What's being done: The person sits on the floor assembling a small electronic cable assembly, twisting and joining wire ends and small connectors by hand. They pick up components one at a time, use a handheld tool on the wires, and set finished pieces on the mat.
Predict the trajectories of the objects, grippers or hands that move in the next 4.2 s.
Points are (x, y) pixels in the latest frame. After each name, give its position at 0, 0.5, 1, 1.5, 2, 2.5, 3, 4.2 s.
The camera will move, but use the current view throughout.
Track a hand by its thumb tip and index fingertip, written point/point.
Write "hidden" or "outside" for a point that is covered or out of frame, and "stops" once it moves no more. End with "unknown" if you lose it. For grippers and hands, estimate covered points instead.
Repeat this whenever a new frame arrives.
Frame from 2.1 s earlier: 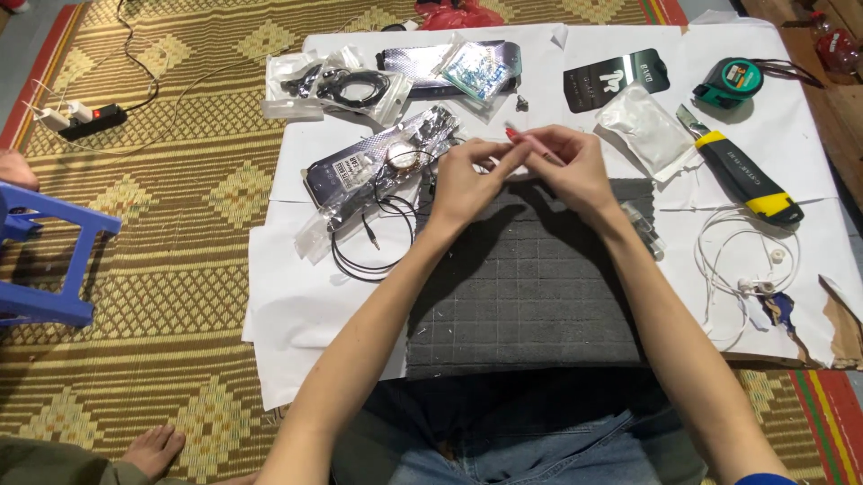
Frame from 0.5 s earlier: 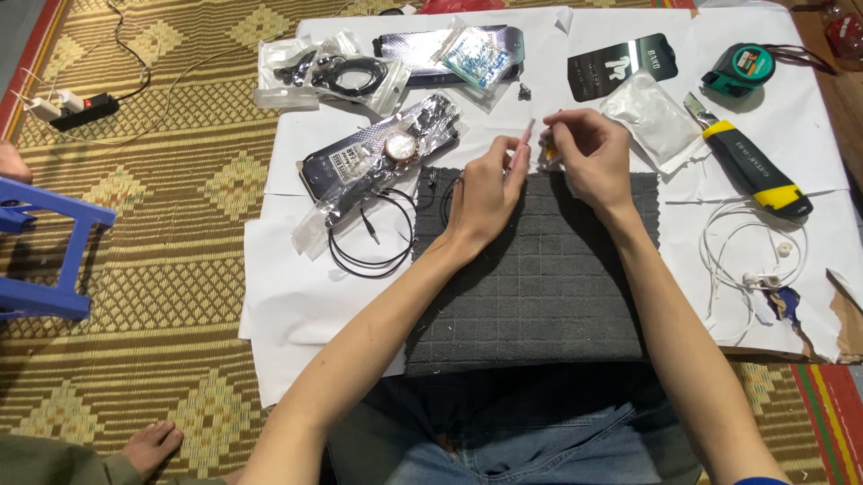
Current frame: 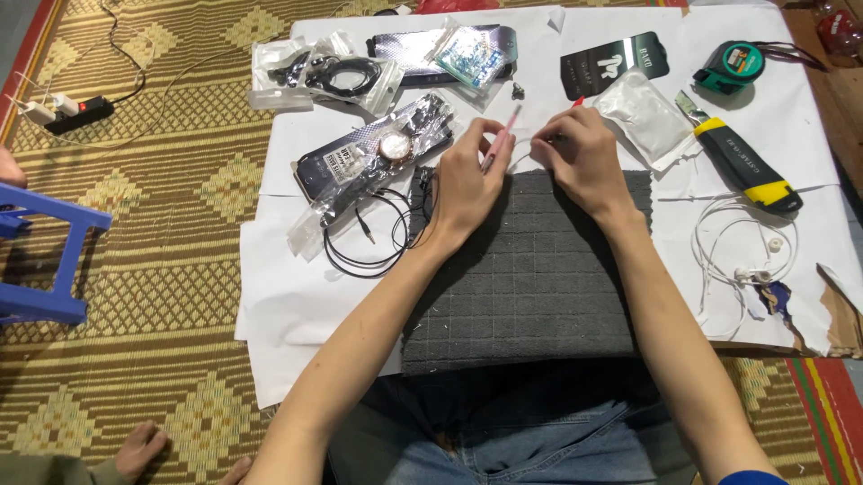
black earphone cable: (519, 145) (527, 127) (529, 125) (534, 125) (529, 117) (532, 123) (512, 118) (508, 110)
thin pink tool: (500, 139) (510, 146) (510, 146) (515, 146) (512, 146) (519, 153) (505, 143) (508, 153)
small glue tube with red cap: (572, 112) (534, 164) stops
left hand: (515, 138)/(509, 134) (521, 147)/(515, 145) (518, 145)/(518, 146) (526, 147)/(518, 146) (522, 145)/(518, 146) (530, 154)/(524, 157) (515, 139)/(513, 148) (514, 141)/(510, 153)
right hand: (532, 142)/(536, 137) (531, 130)/(534, 123) (541, 123)/(541, 121) (547, 126)/(551, 129) (546, 122)/(547, 126) (557, 122)/(566, 129) (542, 142)/(538, 129) (530, 131)/(523, 126)

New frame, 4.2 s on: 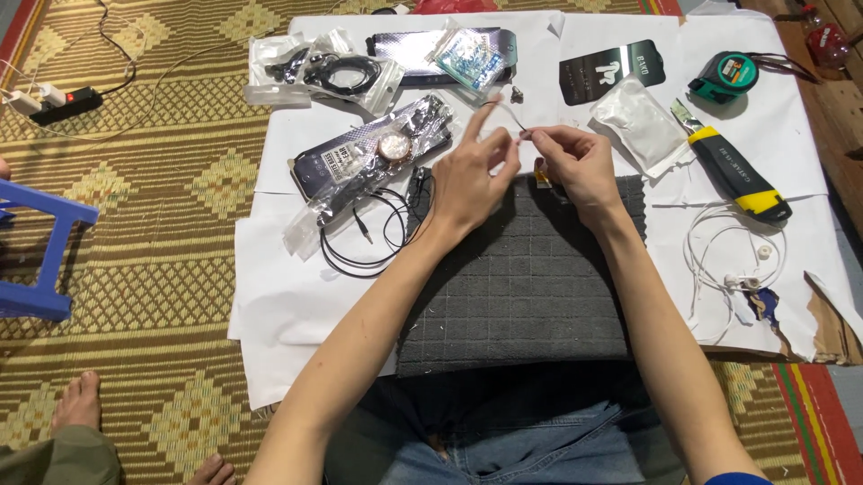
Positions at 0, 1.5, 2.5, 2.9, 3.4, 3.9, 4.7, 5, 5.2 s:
black earphone cable: (510, 113) (512, 109) (505, 118) (502, 124) (500, 126) (498, 124) (511, 115) (512, 132) (519, 130)
left hand: (515, 144)/(511, 156) (505, 139)/(500, 154) (512, 137)/(497, 157) (482, 126)/(483, 148) (481, 129)/(480, 141) (492, 135)/(483, 155) (501, 131)/(494, 150) (505, 135)/(500, 145) (528, 156)/(515, 157)
right hand: (531, 135)/(524, 130) (539, 150)/(538, 134) (526, 141)/(522, 142) (534, 138)/(528, 132) (537, 142)/(530, 136) (537, 144)/(531, 137) (551, 131)/(546, 127) (571, 143)/(559, 137) (540, 141)/(556, 90)

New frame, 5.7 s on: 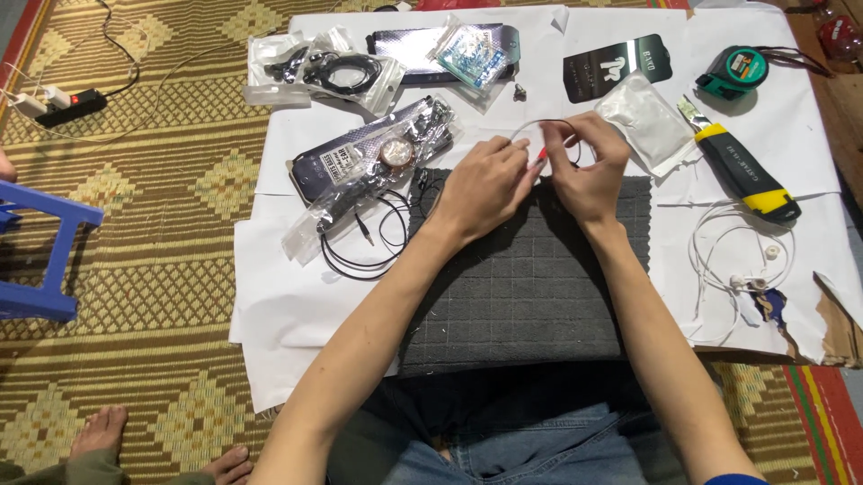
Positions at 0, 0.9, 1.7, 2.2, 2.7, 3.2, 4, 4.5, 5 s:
black earphone cable: (539, 121) (531, 128) (512, 126) (517, 122) (516, 123) (520, 120) (520, 112) (519, 107) (514, 114)
thin pink tool: hidden hidden (485, 123) (489, 126) (488, 127) (484, 132) (474, 134) (494, 133) (516, 132)
left hand: (532, 171)/(522, 170) (521, 153)/(508, 156) (491, 120)/(487, 145) (495, 121)/(489, 146) (495, 122)/(483, 149) (495, 125)/(483, 152) (482, 120)/(480, 146) (493, 118)/(514, 152) (513, 136)/(525, 144)
right hand: (540, 125)/(542, 125) (557, 117)/(554, 123) (530, 128)/(530, 131) (542, 123)/(542, 123) (542, 125)/(542, 127) (552, 118)/(550, 124) (557, 112)/(556, 114) (538, 120)/(540, 108) (542, 119)/(540, 112)

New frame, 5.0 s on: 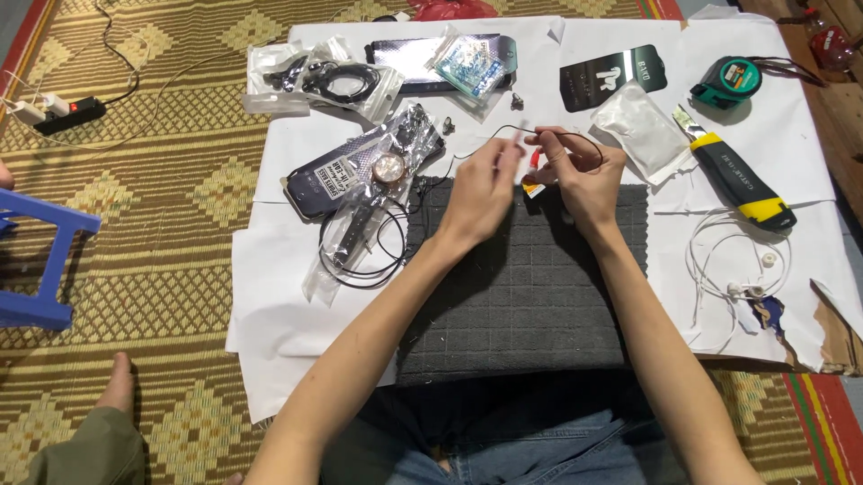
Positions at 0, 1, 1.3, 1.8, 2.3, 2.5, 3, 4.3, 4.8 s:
black earphone cable: (512, 127) (529, 115) (512, 135) (524, 131) (517, 132) (523, 135) (513, 134) stops
thin pink tool: (514, 144) (501, 130) (473, 135) (508, 145) (489, 148) (498, 156) (505, 159) (495, 156) (493, 157)
left hand: (512, 149)/(523, 156) (506, 144)/(519, 138) (480, 131)/(492, 138) (517, 148)/(515, 145) (502, 143)/(503, 151) (509, 149)/(509, 160) (513, 152)/(508, 164) (510, 145)/(506, 161) (510, 145)/(503, 159)
right hand: (539, 132)/(538, 125) (555, 151)/(579, 104) (542, 141)/(534, 107) (535, 133)/(540, 141) (544, 136)/(532, 135) (546, 135)/(533, 135) (561, 149)/(530, 135) (535, 153)/(523, 135) (543, 158)/(527, 144)

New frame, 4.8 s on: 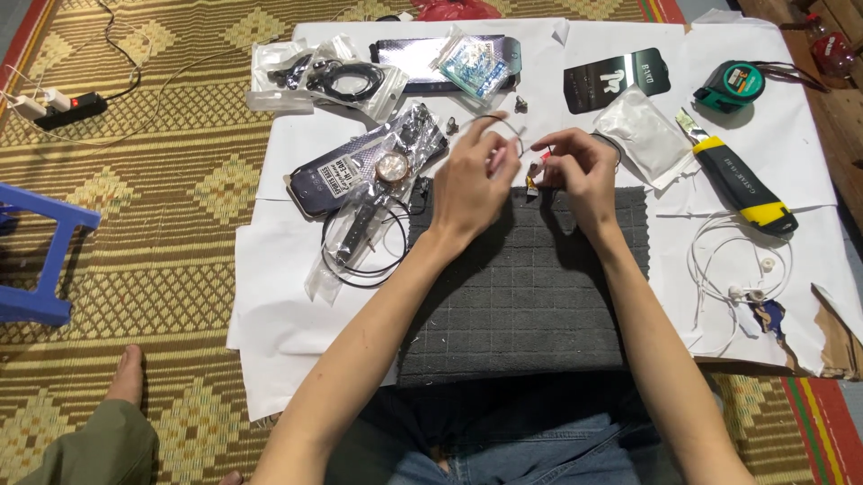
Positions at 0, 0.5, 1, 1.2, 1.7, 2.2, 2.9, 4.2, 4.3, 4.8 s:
black earphone cable: (516, 133) (525, 129) (517, 130) (531, 134) (520, 137) (522, 123) (536, 143) (542, 135) (535, 137) (529, 143)
thin pink tool: (500, 158) (514, 158) (488, 143) (512, 159) (503, 159) (478, 140) (527, 146) (492, 147) (500, 148) (500, 180)
left hand: (517, 146)/(510, 160) (527, 152)/(519, 162) (501, 136)/(494, 150) (521, 158)/(509, 171) (523, 154)/(522, 165) (490, 127)/(500, 147) (532, 147)/(532, 163) (506, 142)/(510, 142) (513, 143)/(513, 143) (531, 166)/(518, 189)
right hand: (550, 159)/(534, 145) (525, 156)/(522, 149) (541, 145)/(542, 151) (540, 156)/(543, 160) (549, 152)/(553, 165) (593, 123)/(592, 140) (533, 145)/(537, 146) (582, 122)/(569, 134) (562, 131)/(557, 139) (561, 144)/(553, 146)

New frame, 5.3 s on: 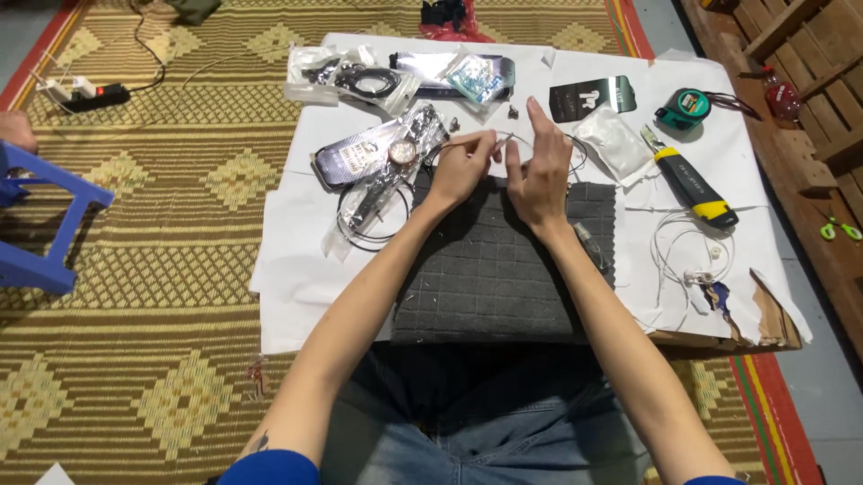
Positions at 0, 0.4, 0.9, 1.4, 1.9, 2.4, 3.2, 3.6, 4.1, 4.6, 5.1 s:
black earphone cable: (515, 136) (513, 139) (515, 137) (510, 138) (522, 135) (503, 129) (518, 139) (510, 130) (538, 135) (543, 150) (505, 124)
thin pink tool: (495, 148) (495, 150) (497, 140) (497, 138) (498, 144) (476, 122) (501, 148) (472, 126) (482, 150) (490, 159) (490, 159)
black and yellow utility knife: (689, 182) (689, 182) (689, 182) (689, 182) (689, 182) (689, 182) (689, 182) (689, 182) (689, 182) (720, 149) (527, 126)
left hand: (495, 138)/(498, 164) (511, 145)/(505, 169) (504, 134)/(506, 135) (507, 132)/(503, 132) (506, 144)/(508, 140) (483, 121)/(485, 121) (515, 143)/(512, 142) (480, 123)/(482, 123) (491, 155)/(487, 148) (495, 143)/(490, 142) (489, 96)/(502, 101)
right hand: (510, 139)/(528, 102) (510, 145)/(512, 148) (520, 139)/(524, 143) (511, 140)/(512, 137) (506, 138)/(540, 106) (519, 141)/(522, 142) (519, 138)/(523, 139) (517, 138)/(520, 145) (538, 128)/(550, 108) (712, 178)/(749, 159) (512, 135)/(523, 155)

